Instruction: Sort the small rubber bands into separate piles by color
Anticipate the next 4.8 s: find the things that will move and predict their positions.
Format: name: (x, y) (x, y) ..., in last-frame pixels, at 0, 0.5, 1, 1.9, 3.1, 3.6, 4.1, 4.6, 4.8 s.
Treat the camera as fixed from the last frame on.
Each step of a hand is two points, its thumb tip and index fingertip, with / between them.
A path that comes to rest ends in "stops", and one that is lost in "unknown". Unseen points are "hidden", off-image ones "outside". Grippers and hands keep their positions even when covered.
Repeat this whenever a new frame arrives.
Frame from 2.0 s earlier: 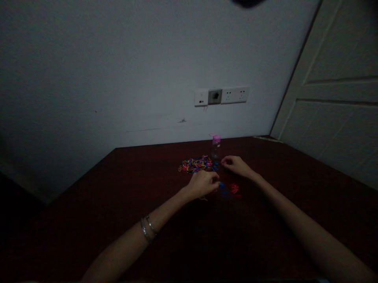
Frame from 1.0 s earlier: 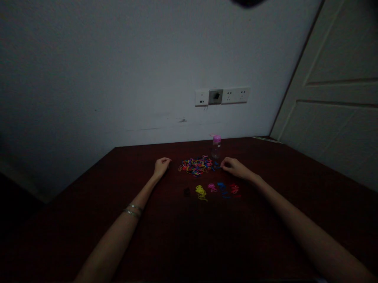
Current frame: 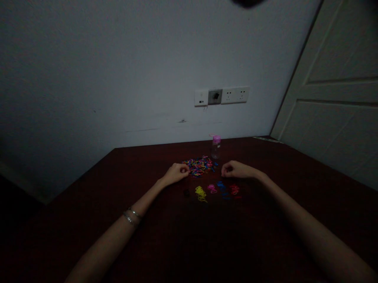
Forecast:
yellow rubber band: (190, 171) (197, 177) (196, 175) (199, 175) hidden hidden hidden hidden hidden
left hand: (188, 172)/(189, 173) (196, 178)/(197, 178) (196, 177)/(196, 177) (197, 176)/(198, 177) (207, 175)/(207, 176) (172, 159)/(173, 163) stops
right hand: (226, 176)/(224, 178) (226, 175)/(224, 177) (225, 175)/(223, 177) (225, 175)/(223, 176) (227, 170)/(225, 171) (221, 167)/(219, 164) stops

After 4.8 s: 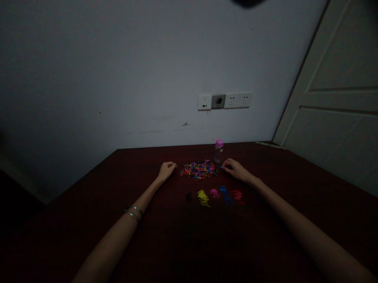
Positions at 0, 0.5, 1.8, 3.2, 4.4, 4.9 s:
blue rubber band: (221, 167) (215, 162) (216, 175) hidden hidden hidden
left hand: (176, 164)/(177, 168) (187, 166)/(186, 166) (196, 169)/(195, 170) (181, 173)/(180, 174) (182, 169)/(182, 172) (181, 169)/(181, 171)
right hand: (224, 169)/(223, 169) (218, 164)/(217, 165) (217, 176)/(217, 179) (228, 176)/(229, 178) stops

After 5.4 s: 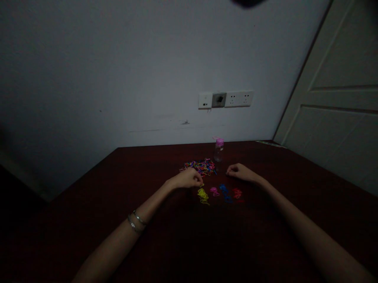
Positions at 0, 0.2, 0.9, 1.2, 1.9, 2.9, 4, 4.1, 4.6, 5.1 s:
blue rubber band: hidden hidden (217, 172) (218, 172) (221, 171) (222, 184) hidden hidden hidden hidden
pink rubber band: hidden hidden hidden hidden (181, 170) (181, 170) (214, 193) (216, 193) hidden hidden
left hand: (201, 185)/(201, 187) (201, 187)/(202, 190) (188, 168)/(190, 171) (174, 164)/(176, 164) (173, 165)/(176, 166) (178, 171)/(180, 168) (212, 195)/(213, 195) (214, 197)/(213, 196) (205, 179)/(206, 181) (175, 163)/(175, 164)
right hand: (228, 174)/(228, 176) (228, 174)/(228, 176) (219, 175)/(219, 174) (221, 174)/(220, 175) (226, 172)/(225, 174) (230, 174)/(229, 176) (229, 174)/(229, 176) (229, 174)/(229, 176) (229, 174)/(228, 176) (217, 174)/(218, 173)

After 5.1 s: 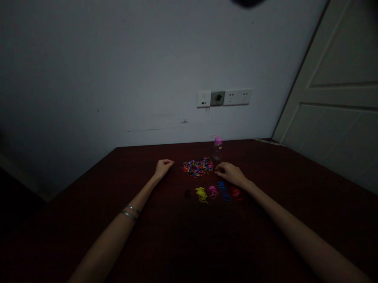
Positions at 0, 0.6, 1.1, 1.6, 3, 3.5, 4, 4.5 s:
black rubber band: (214, 171) (215, 169) (203, 175) (188, 194) hidden hidden hidden hidden
pink rubber band: hidden hidden hidden hidden (190, 165) (216, 197) stops
left hand: (174, 163)/(174, 164) (175, 164)/(175, 165) (175, 166)/(176, 167) (176, 167)/(177, 168) (189, 166)/(189, 167) (214, 199)/(212, 197) (213, 200)/(210, 197) (212, 193)/(213, 193)
right hand: (216, 172)/(217, 172) (218, 170)/(218, 170) (206, 175)/(205, 176) (193, 196)/(192, 195) (225, 164)/(225, 169) stops

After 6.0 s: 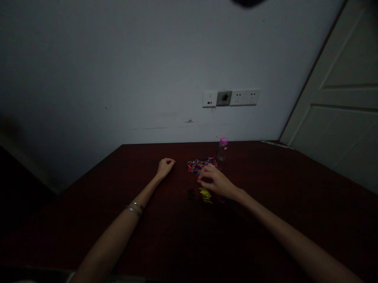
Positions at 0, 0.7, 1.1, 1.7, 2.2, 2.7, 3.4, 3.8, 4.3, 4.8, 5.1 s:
red rubber band: hidden hidden (189, 169) (189, 169) (188, 166) (188, 163) (203, 166) (205, 168) (206, 171) (236, 189) (242, 192)
light pink rubber band: hidden hidden hidden hidden hidden hidden (206, 167) (208, 168) (222, 166) stops
left hand: (173, 161)/(175, 162) (176, 163)/(177, 164) (187, 171)/(187, 170) (188, 170)/(188, 170) (186, 167)/(187, 168) (185, 163)/(186, 163) (201, 166)/(201, 167) (203, 170)/(204, 170) (203, 171)/(204, 173) (230, 188)/(232, 189) (239, 195)/(239, 195)
right hand: (200, 182)/(200, 183) (209, 170)/(208, 171) (233, 163)/(232, 165) (233, 165)/(231, 166) (233, 166)/(231, 167) (232, 165)/(231, 167) (206, 172)/(206, 170) (210, 169)/(207, 170) (229, 161)/(224, 158) (235, 165)/(231, 163) (234, 165)/(230, 164)

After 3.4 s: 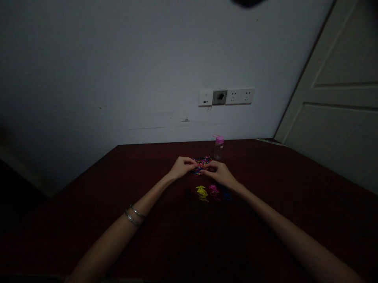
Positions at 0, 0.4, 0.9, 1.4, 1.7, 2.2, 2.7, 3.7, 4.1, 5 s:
red rubber band: (200, 165) (201, 168) (202, 170) (232, 187) (238, 191) hidden hidden hidden hidden hidden
light pink rubber band: (202, 167) (205, 167) (218, 165) (218, 165) (218, 165) (218, 165) (218, 165) (218, 164) (212, 170) (212, 185)
left hand: (198, 165)/(198, 166) (200, 169)/(201, 170) (200, 171)/(201, 172) (226, 187)/(228, 187) (235, 193)/(235, 193) (219, 174)/(220, 174) (178, 154)/(178, 157) (178, 155)/(181, 160) stops
right hand: (203, 172)/(202, 170) (206, 168)/(204, 169) (225, 160)/(221, 157) (231, 163)/(227, 161) (230, 164)/(226, 162) (229, 165)/(225, 163) (223, 166)/(220, 164) (219, 165)/(218, 166) (214, 170)/(214, 172) (220, 169)/(218, 170)

